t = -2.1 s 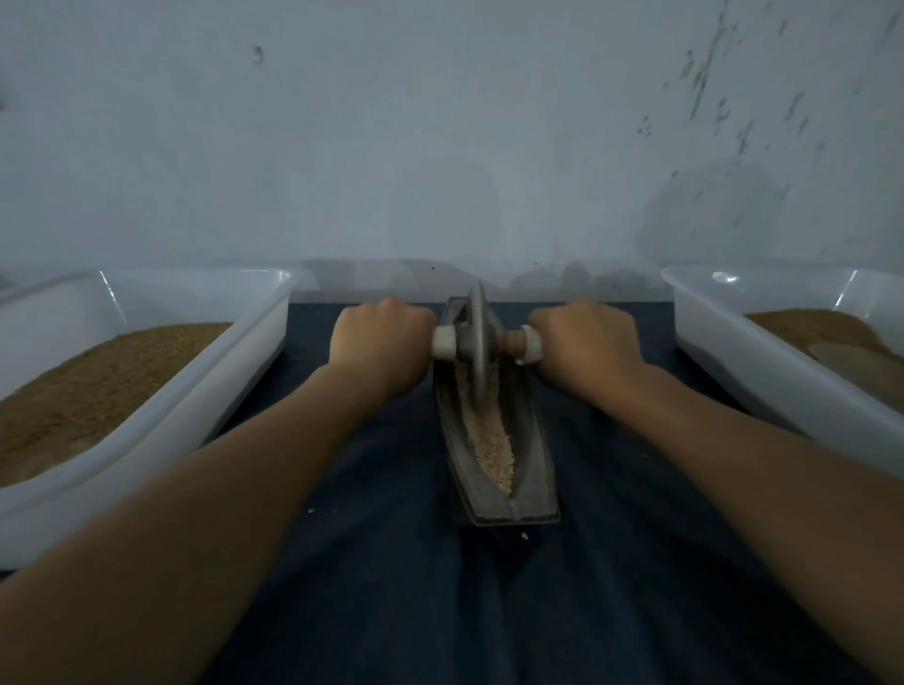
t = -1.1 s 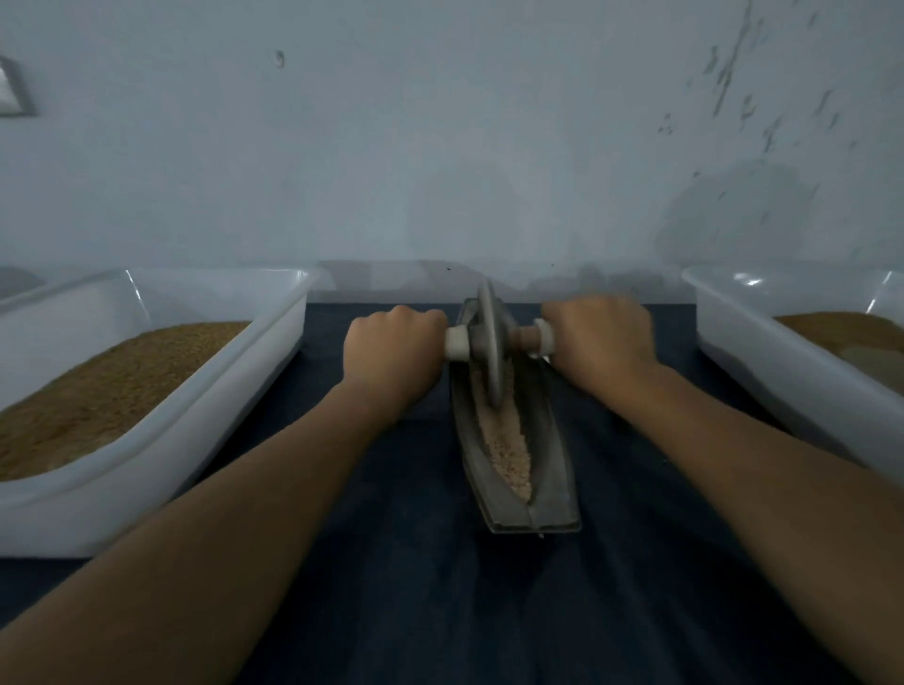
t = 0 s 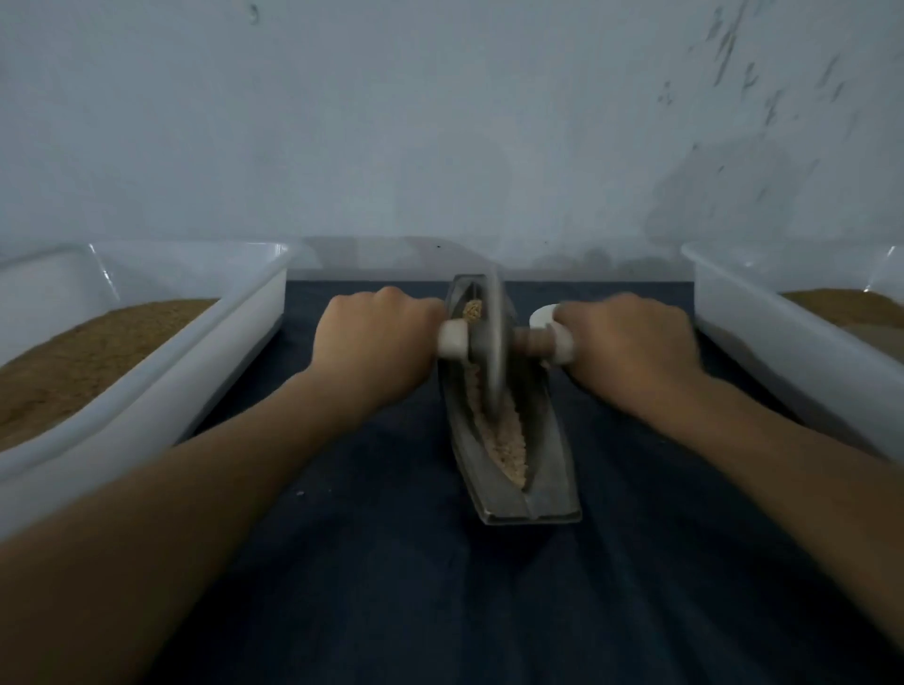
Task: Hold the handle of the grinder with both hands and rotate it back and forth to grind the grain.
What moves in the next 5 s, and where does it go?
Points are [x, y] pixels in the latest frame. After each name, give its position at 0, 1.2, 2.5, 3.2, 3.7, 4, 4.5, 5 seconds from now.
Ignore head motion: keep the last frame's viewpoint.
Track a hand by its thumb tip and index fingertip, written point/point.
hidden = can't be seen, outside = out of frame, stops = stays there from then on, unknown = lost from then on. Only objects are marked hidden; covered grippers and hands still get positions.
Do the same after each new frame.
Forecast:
metal grinding wheel with wrapped handles: [494, 342] [489, 329] [494, 324] [491, 348] [489, 333] [497, 365] [504, 379] [490, 377]
left hand: [411, 334]/[413, 329] [410, 325]/[406, 327] [421, 315]/[416, 314] [410, 359]/[403, 346] [416, 332]/[410, 327] [399, 369]/[393, 362] [399, 385]/[387, 377] [404, 384]/[388, 379]
right hand: [563, 338]/[573, 332] [554, 334]/[566, 328] [555, 337]/[563, 331] [574, 364]/[593, 351] [554, 341]/[567, 338] [569, 363]/[595, 351] [586, 381]/[615, 364] [592, 381]/[616, 361]

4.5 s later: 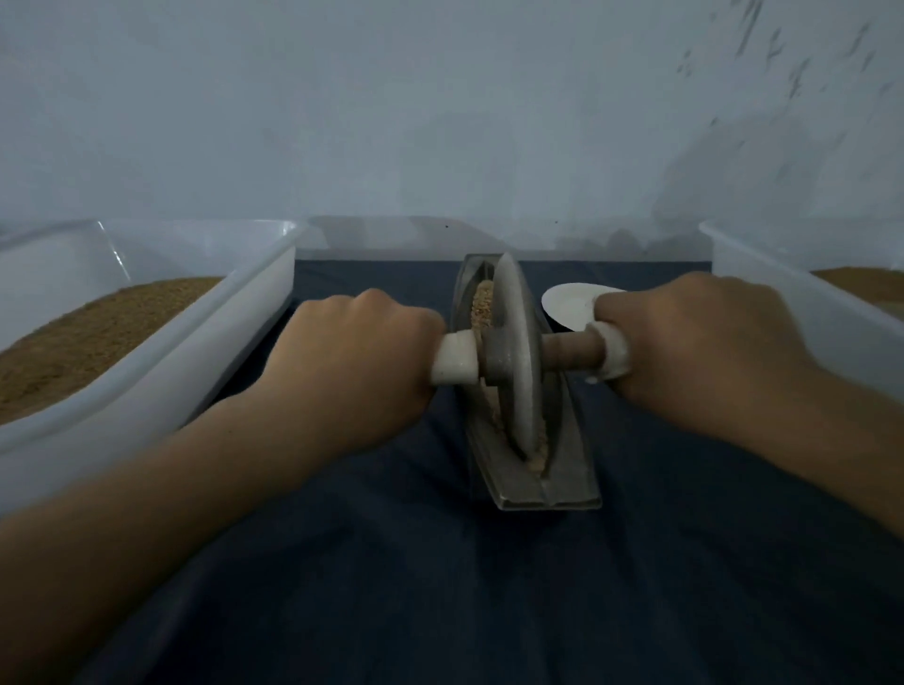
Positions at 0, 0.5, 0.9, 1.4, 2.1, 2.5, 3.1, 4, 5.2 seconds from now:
metal grinding wheel with wrapped handles: [518, 354] [503, 353] [494, 303] [499, 297] [502, 306] [492, 288] [495, 285] [514, 358] [520, 349]
left hand: [411, 360]/[399, 351] [416, 360]/[400, 355] [424, 309]/[418, 308] [426, 292]/[417, 293] [424, 307]/[420, 310] [421, 298]/[417, 300] [429, 289]/[424, 288] [414, 358]/[404, 349] [408, 357]/[415, 337]
right hand: [602, 357]/[633, 339] [607, 358]/[634, 336] [571, 315]/[583, 308] [552, 301]/[571, 298] [569, 322]/[592, 318] [564, 292]/[574, 288] [556, 298]/[568, 297] [613, 376]/[638, 348] [610, 372]/[635, 354]

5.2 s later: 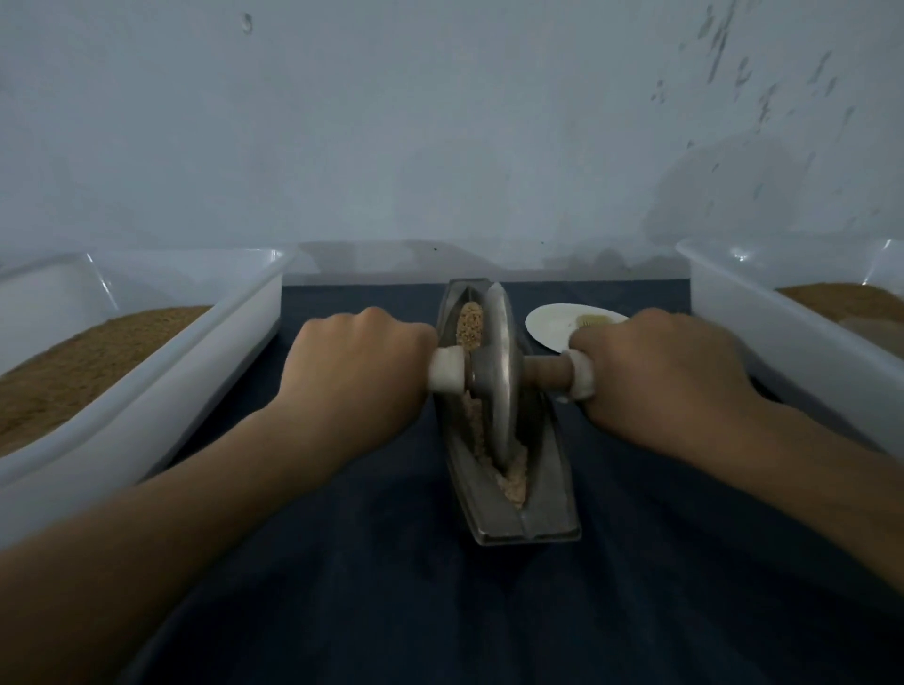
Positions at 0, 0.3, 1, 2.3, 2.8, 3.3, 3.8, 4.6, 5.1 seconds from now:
metal grinding wheel with wrapped handles: [500, 373] [485, 313] [496, 371] [498, 377] [498, 369] [480, 344] [487, 325] [492, 371] [483, 355]
left hand: [391, 382]/[396, 364] [412, 315]/[411, 313] [398, 381]/[397, 369] [401, 386]/[402, 364] [402, 384]/[400, 363] [408, 359]/[405, 350] [419, 314]/[420, 309] [379, 394]/[376, 377] [391, 367]/[388, 355]
right hand: [591, 393]/[612, 375] [543, 333]/[560, 327] [584, 386]/[607, 363] [590, 386]/[604, 361] [580, 384]/[605, 364] [565, 359]/[576, 349] [541, 333]/[562, 331] [593, 377]/[606, 355] [576, 376]/[586, 352]

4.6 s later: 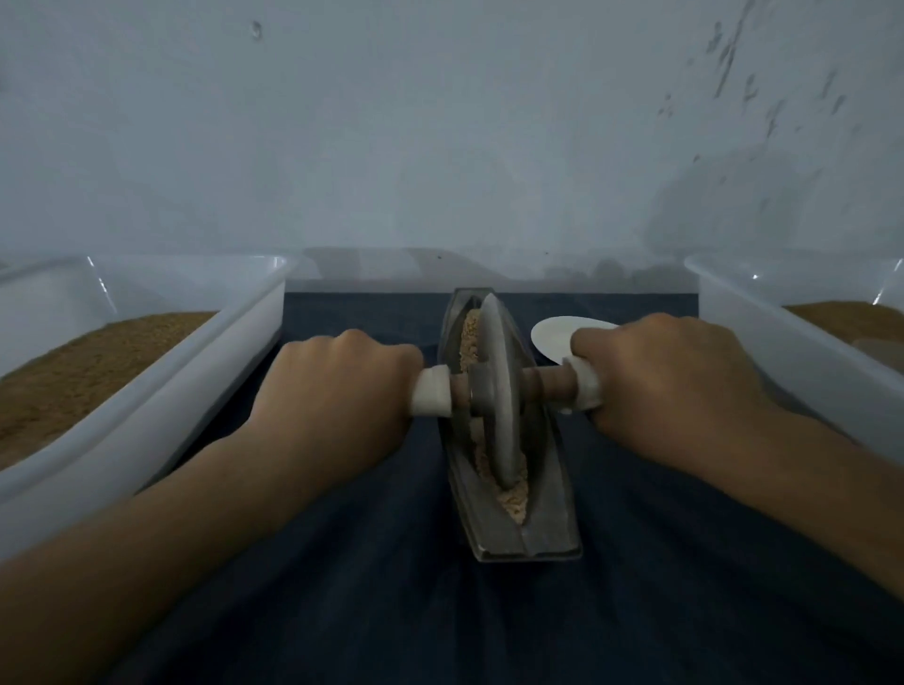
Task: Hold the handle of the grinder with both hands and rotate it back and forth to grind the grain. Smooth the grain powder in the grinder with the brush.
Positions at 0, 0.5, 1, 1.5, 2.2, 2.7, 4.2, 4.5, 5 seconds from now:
metal grinding wheel with wrapped handles: [499, 388] [489, 372] [478, 339] [482, 315] [491, 354] [480, 330] [461, 320] [431, 301] [380, 271]
orange-handled brush: hidden hidden hidden [622, 389] [622, 389] [622, 389] [622, 389] [622, 358] [526, 242]
left hand: [382, 410]/[380, 394] [395, 382]/[392, 370] [409, 343]/[402, 346] [414, 324]/[413, 324] [409, 359]/[401, 354] [415, 348]/[409, 346] [414, 359]/[412, 361] [406, 355]/[397, 357] [387, 348]/[384, 342]
right hand: [602, 397]/[617, 375] [584, 395]/[595, 371] [553, 338]/[558, 335] [546, 330]/[551, 323] [560, 363]/[579, 359] [547, 348]/[561, 345] [619, 346]/[660, 344] [613, 393]/[621, 352] [565, 106]/[603, 177]

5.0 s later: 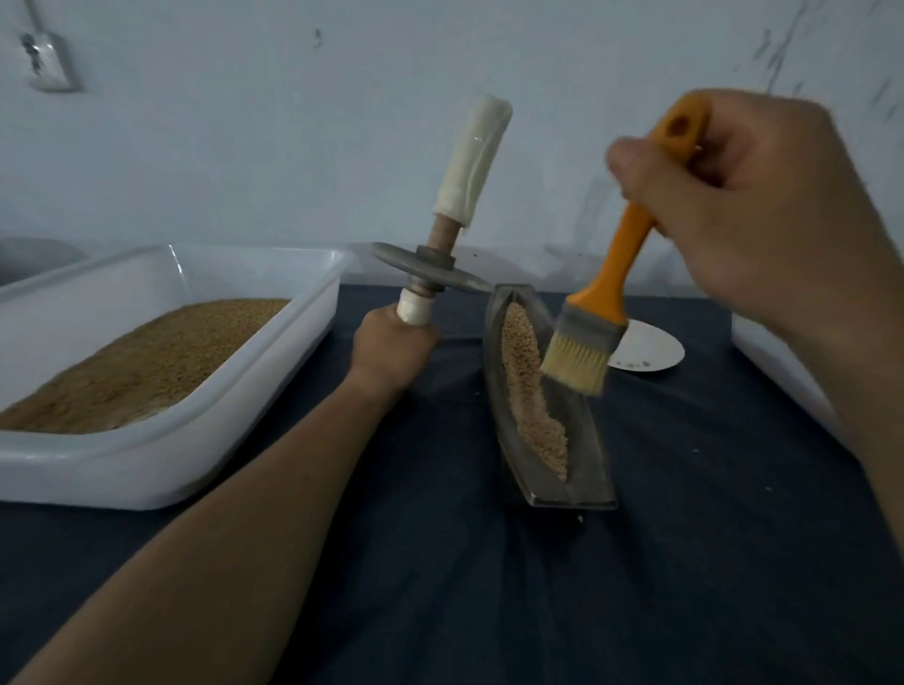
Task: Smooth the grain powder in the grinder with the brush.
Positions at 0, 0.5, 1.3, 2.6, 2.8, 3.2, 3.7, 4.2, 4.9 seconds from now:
metal grinding wheel with wrapped handles: [432, 267] [438, 269] [449, 274] [457, 280] [456, 278] [456, 278] [458, 282] [443, 273] [446, 273]
orange-handled brush: [621, 254] [525, 351] [532, 348] [548, 350] [555, 346] [557, 362] [563, 281] [557, 277] [550, 294]
right hand: [623, 135]/[651, 192] [529, 250]/[560, 283] [514, 260]/[546, 267] [513, 270]/[534, 273] [520, 263]/[539, 280] [513, 295]/[539, 322] [550, 204]/[565, 207] [564, 207]/[572, 236] [548, 231]/[556, 246]

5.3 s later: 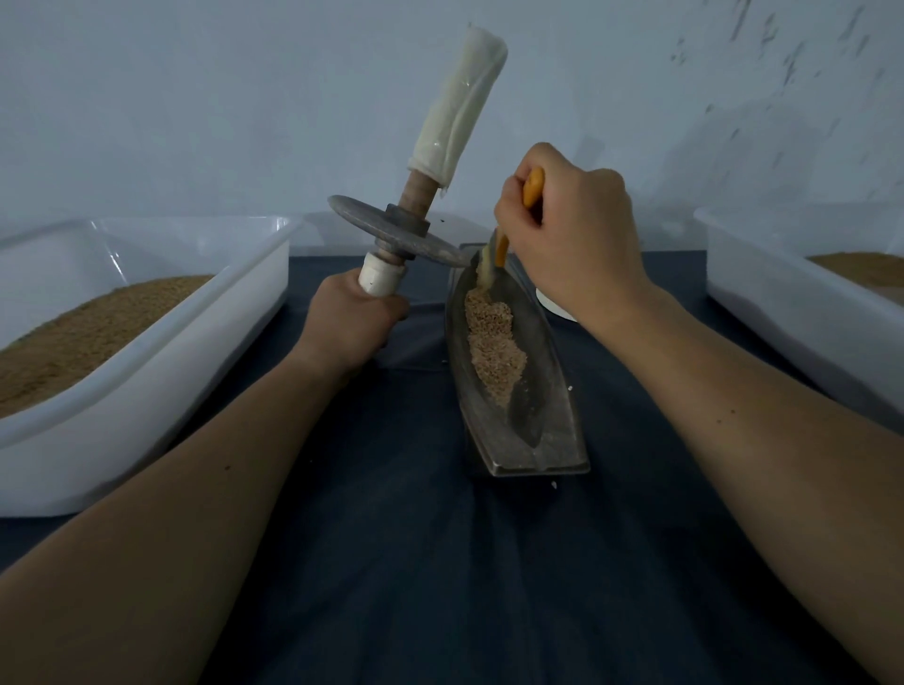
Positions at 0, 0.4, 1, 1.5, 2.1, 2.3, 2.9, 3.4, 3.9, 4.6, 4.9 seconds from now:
orange-handled brush: [506, 236] [504, 253] [496, 251] [487, 249] [487, 257] [491, 242] [517, 234] [523, 224] [509, 251] [517, 240] [515, 244]
right hand: [507, 178]/[519, 194] [506, 198]/[517, 216] [499, 207]/[507, 225] [488, 192]/[497, 215] [484, 190]/[501, 226] [497, 172]/[509, 209] [533, 156]/[556, 189] [539, 144]/[549, 183] [510, 197]/[524, 230] [528, 173]/[534, 205] [523, 183]/[536, 215]

